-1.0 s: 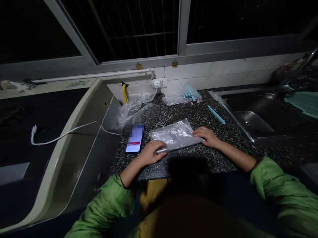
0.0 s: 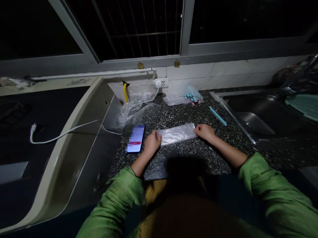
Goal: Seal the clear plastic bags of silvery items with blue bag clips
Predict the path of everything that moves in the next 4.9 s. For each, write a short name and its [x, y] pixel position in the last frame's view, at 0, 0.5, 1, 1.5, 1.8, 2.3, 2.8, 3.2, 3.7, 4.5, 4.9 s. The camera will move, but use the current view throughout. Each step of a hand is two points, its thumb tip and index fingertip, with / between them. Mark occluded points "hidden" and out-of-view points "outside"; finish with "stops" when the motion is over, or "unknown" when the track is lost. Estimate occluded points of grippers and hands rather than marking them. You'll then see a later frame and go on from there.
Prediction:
clear silvery plastic bag: [177, 134] [181, 139] [180, 150] [174, 153] [173, 151] [169, 150] [165, 142] [169, 151] [171, 148] [168, 145] [167, 146]
left hand: [160, 136]/[158, 133] [179, 147]/[179, 144] [180, 148]/[180, 148] [171, 134]/[170, 134] [169, 130]/[168, 131] [168, 126]/[167, 128] [158, 121]/[156, 123] [166, 126]/[164, 127] [173, 134]/[172, 133] [167, 131]/[167, 130] [166, 128]/[168, 130]
right hand: [195, 129]/[196, 133] [192, 129]/[194, 131] [184, 128]/[184, 129] [178, 128]/[178, 126] [177, 126]/[181, 130] [172, 130]/[174, 132] [168, 150]/[173, 152] [171, 131]/[175, 135] [178, 122]/[180, 126] [216, 115]/[221, 115] [216, 118]/[221, 118]

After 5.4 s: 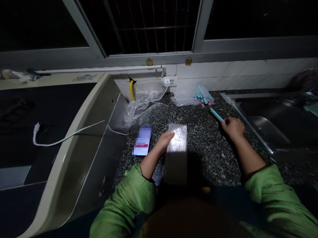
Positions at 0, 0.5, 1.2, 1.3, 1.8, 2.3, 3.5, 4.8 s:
long blue bag clip: [219, 117] [196, 122] [186, 128] [184, 129] [179, 134] [181, 135] [182, 134] [192, 133]
left hand: [177, 133]/[177, 135] [175, 130]/[174, 134] [175, 132]/[174, 135] [176, 134]/[176, 135] [178, 137]/[178, 139] [170, 128]/[178, 132] [171, 128]/[176, 134] [169, 127]/[172, 132]
right hand: [221, 121]/[223, 121] [201, 125]/[201, 125] [191, 131]/[191, 130] [189, 132]/[189, 132] [186, 137]/[186, 136] [187, 138]/[186, 136] [188, 136]/[185, 135] [200, 131]/[198, 129]

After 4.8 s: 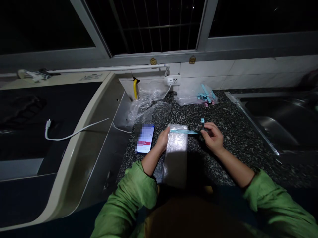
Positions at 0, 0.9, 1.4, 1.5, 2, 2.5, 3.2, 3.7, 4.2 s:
long blue bag clip: [194, 132] [200, 126] [199, 131] [199, 131] [203, 129] [198, 130] [197, 132] [196, 133] [193, 131]
left hand: [171, 125]/[175, 130] [166, 123]/[169, 127] [167, 124]/[171, 127] [167, 124]/[171, 127] [177, 133]/[176, 130] [180, 132]/[180, 133] [178, 130]/[177, 135] [178, 131]/[176, 137] [181, 134]/[178, 140]
right hand: [202, 130]/[201, 128] [212, 125]/[211, 123] [199, 130]/[200, 126] [196, 132]/[197, 128] [199, 129]/[199, 129] [194, 131]/[194, 131] [193, 134]/[193, 132] [200, 131]/[200, 131] [195, 134]/[194, 133]

